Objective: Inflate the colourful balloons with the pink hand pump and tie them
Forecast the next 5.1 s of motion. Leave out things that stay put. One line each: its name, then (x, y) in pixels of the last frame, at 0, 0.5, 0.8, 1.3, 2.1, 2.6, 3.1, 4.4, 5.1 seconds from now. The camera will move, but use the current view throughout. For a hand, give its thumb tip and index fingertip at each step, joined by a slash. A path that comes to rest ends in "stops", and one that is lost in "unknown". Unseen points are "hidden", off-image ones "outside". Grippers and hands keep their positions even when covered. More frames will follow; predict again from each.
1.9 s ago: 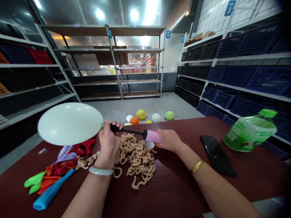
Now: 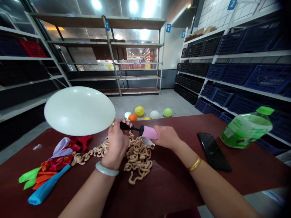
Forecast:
white balloon: (80, 111) (60, 123) (88, 118) (41, 126) (74, 112) (44, 122) (76, 127) (95, 107) (84, 107)
pink hand pump: (151, 133) (153, 133) (149, 135) (151, 133) (149, 135) (153, 134) (148, 136) (152, 137) (154, 137)
left hand: (119, 116)/(121, 122) (106, 116)/(108, 121) (127, 120)/(129, 125) (98, 114)/(101, 120) (117, 117)/(119, 123) (103, 116)/(105, 121) (127, 121)/(128, 125) (126, 119)/(126, 121) (116, 120)/(116, 124)
right hand: (152, 138)/(155, 132) (155, 139)/(158, 133) (151, 142)/(154, 135) (155, 139)/(157, 134) (151, 142)/(153, 135) (155, 142)/(157, 135) (147, 146)/(151, 136) (150, 146)/(152, 141) (152, 144)/(158, 141)

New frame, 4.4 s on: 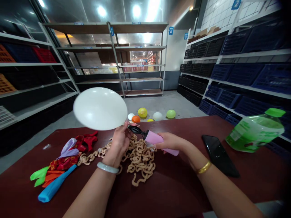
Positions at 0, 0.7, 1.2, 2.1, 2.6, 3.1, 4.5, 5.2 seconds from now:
white balloon: (100, 109) (90, 109) (120, 105) (142, 104) (142, 97) (134, 102) hidden (126, 109)
pink hand pump: (155, 139) (158, 139) (163, 150) stops
tan curved balloon clip: hidden hidden hidden hidden hidden hidden (147, 100) (134, 134)
left hand: (130, 120)/(130, 123) (120, 121)/(120, 125) (134, 127)/(132, 132) (150, 132)/(148, 138) (143, 127)/(143, 132) (135, 125)/(133, 127) unknown
right hand: (154, 148)/(156, 142) (155, 146)/(162, 143) (153, 144)/(161, 141) (143, 131)/(146, 128) (138, 122)/(143, 127) (145, 137)/(144, 139) (147, 96)/(149, 101) (136, 131)/(135, 133)

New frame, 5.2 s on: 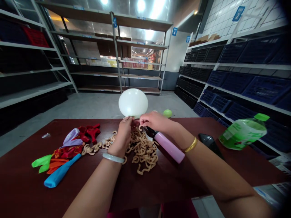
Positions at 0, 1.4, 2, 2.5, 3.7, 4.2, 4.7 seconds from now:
white balloon: (133, 104) (126, 103) (151, 93) (144, 95) (147, 100) (143, 99) (143, 105)
tan curved balloon clip: (140, 127) (136, 116) (134, 119) (135, 118) (141, 121) (145, 124) (146, 126)
left hand: (135, 117)/(135, 119) (140, 119)/(137, 119) (142, 122)/(136, 122) (141, 120)/(136, 120) (142, 117)/(142, 120) (147, 121)/(147, 124) (146, 123)/(147, 125)
right hand: (143, 125)/(141, 127) (134, 121)/(135, 124) (132, 118)/(133, 117) unknown

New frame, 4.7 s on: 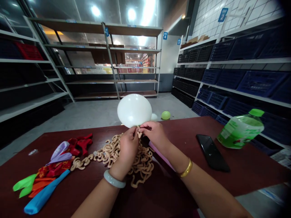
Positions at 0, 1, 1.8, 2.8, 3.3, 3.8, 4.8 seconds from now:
white balloon: (135, 111) (132, 110) (125, 102) (130, 107) (126, 107) (133, 102) (128, 110)
tan curved balloon clip: (139, 132) (141, 129) (140, 128) (141, 130) (141, 131) (141, 128) (149, 127)
left hand: (138, 129)/(141, 131) (142, 129)/(144, 132) (141, 128)/(141, 133) (142, 129)/(143, 134) (142, 130)/(142, 136) (142, 127)/(142, 132) (149, 131)/(147, 136)
right hand: (140, 129)/(139, 129) (142, 127)/(143, 129) (143, 128)/(142, 131) (143, 127)/(142, 129) (144, 128)/(143, 131) (145, 122)/(145, 125) (151, 119)/(150, 121)

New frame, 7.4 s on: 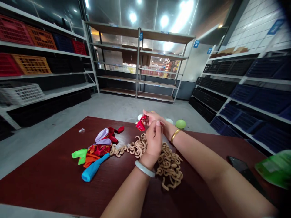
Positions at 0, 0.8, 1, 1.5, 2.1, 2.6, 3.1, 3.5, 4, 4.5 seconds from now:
pink hand pump: (198, 153) (198, 153) (193, 156) (190, 149) (190, 152) (191, 149) (197, 149) (199, 151) (199, 151) (194, 146)
red balloon with gold print: hidden (166, 130) (155, 127) (150, 123) (155, 125) (159, 124) (158, 124) (159, 125) (160, 125) (126, 110)
left hand: (159, 122)/(165, 126) (166, 127)/(167, 127) (157, 124)/(160, 123) (152, 123)/(155, 121) (162, 124)/(163, 123) (169, 125)/(170, 125) (168, 124)/(172, 125) (170, 125)/(173, 127) (174, 126)/(174, 129) (144, 113)/(146, 118)

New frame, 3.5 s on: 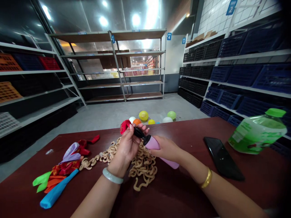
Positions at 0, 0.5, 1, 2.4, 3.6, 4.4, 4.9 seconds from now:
pink hand pump: (155, 145) (155, 145) (153, 140) (155, 141) (153, 139) (157, 139) (152, 140)
red balloon with gold print: (125, 127) (125, 127) (85, 120) (96, 126) (104, 121) (84, 122) (95, 125)
left hand: (132, 124)/(135, 125) (135, 125)/(136, 128) (104, 119)/(107, 124) (117, 122)/(117, 126) (132, 124)/(132, 127) (115, 121)/(114, 125) (125, 123)/(124, 127)
right hand: (148, 151)/(149, 141) (148, 153)/(149, 141) (154, 149)/(154, 139) (154, 149)/(158, 141) (150, 147)/(156, 138) (156, 147)/(160, 139) (151, 149)/(156, 141)

